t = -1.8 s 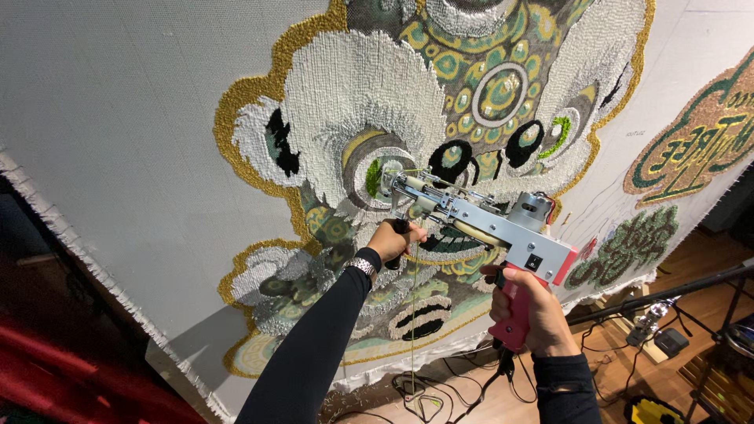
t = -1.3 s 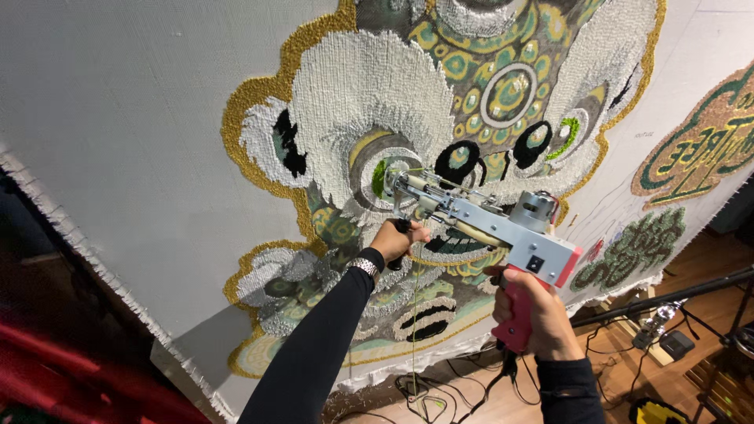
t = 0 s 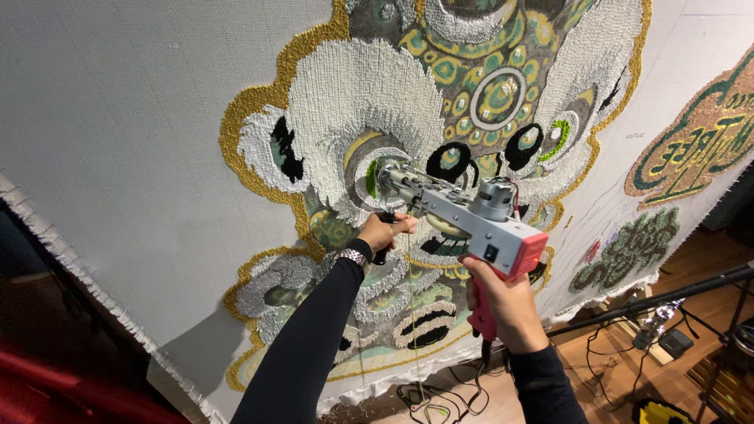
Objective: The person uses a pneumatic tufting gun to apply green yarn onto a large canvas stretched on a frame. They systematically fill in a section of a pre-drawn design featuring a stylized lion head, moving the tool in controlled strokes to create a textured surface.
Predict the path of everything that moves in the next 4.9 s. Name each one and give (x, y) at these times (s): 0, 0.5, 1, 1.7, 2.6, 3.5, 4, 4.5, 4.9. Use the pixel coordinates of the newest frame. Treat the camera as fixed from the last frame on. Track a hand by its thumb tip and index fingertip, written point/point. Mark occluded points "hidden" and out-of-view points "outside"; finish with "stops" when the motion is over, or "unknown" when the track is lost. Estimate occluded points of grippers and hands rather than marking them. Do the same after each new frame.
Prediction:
silver and pink tufting gun: (474, 224) (468, 230) (461, 229) (463, 225) (513, 232) (503, 230) (498, 230) (471, 219) (466, 222)
left hand: (414, 219)/(411, 225) (406, 220)/(401, 227) (394, 205)/(388, 218) (396, 202)/(391, 217) (433, 218)/(434, 218) (428, 228)/(427, 237) (427, 228)/(426, 236) (409, 212)/(407, 218) (399, 203)/(399, 214)
right hand: (471, 263)/(469, 268) (459, 266)/(458, 271) (452, 265)/(452, 274) (456, 261)/(453, 269) (518, 272)/(499, 277) (509, 268)/(488, 271) (506, 270)/(483, 273) (469, 260)/(467, 268) (461, 258)/(463, 264)

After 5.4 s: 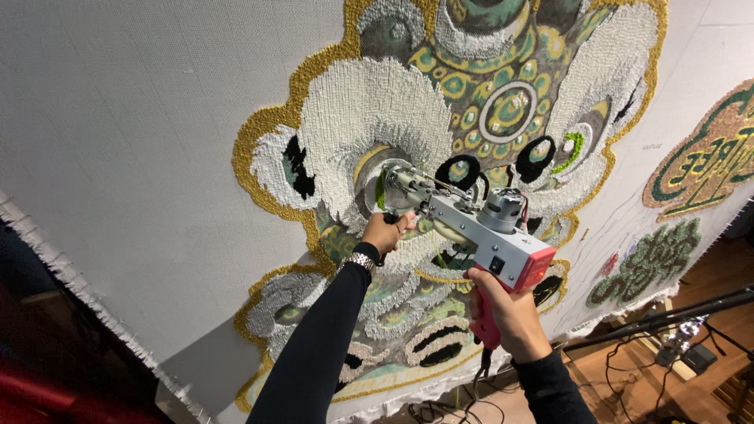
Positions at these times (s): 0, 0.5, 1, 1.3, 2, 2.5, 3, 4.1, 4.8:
silver and pink tufting gun: (482, 236) (489, 237) (542, 237) (541, 244) (521, 239) (510, 243) (531, 245) (505, 239) (473, 239)
left hand: (409, 216)/(412, 223) (415, 219)/(405, 228) (450, 228)/(453, 233) (452, 235)/(452, 236) (441, 235)/(441, 239) (436, 233)/(437, 236) (444, 239)/(440, 252) (430, 234)/(429, 237) (405, 213)/(397, 232)
right hand: (474, 276)/(474, 284) (482, 275)/(476, 280) (551, 280)/(523, 282) (551, 287)/(535, 298) (530, 278)/(505, 283) (512, 284)/(495, 282) (539, 286)/(536, 298) (507, 278)/(497, 282) (469, 277)/(468, 280)

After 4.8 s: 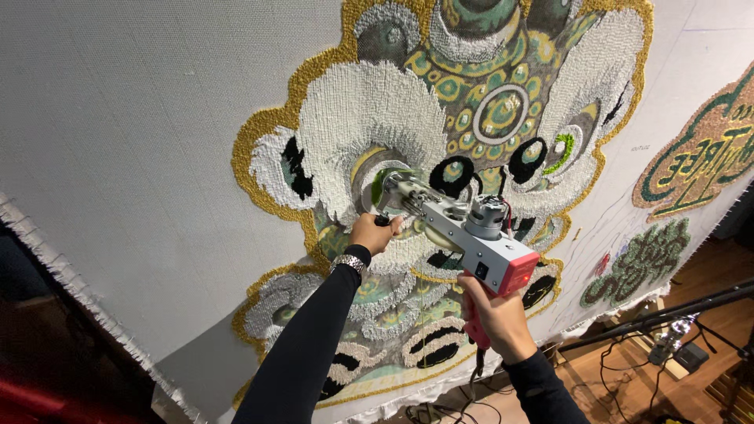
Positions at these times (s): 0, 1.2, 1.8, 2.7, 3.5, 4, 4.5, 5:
silver and pink tufting gun: (468, 241) (501, 238) (545, 251) (518, 245) (495, 239) (475, 237) (477, 237) (482, 238)
left hand: (401, 217)/(393, 235) (429, 227)/(423, 217) (456, 237)/(455, 238) (440, 243)/(440, 251) (429, 233)/(429, 238) (409, 219)/(408, 225) stops
right hand: (464, 279)/(462, 282) (500, 277)/(485, 277) (555, 296)/(522, 290) (526, 288)/(498, 289) (494, 277)/(490, 285) (468, 274)/(469, 280) (470, 273)/(469, 281) (476, 276)/(469, 281)

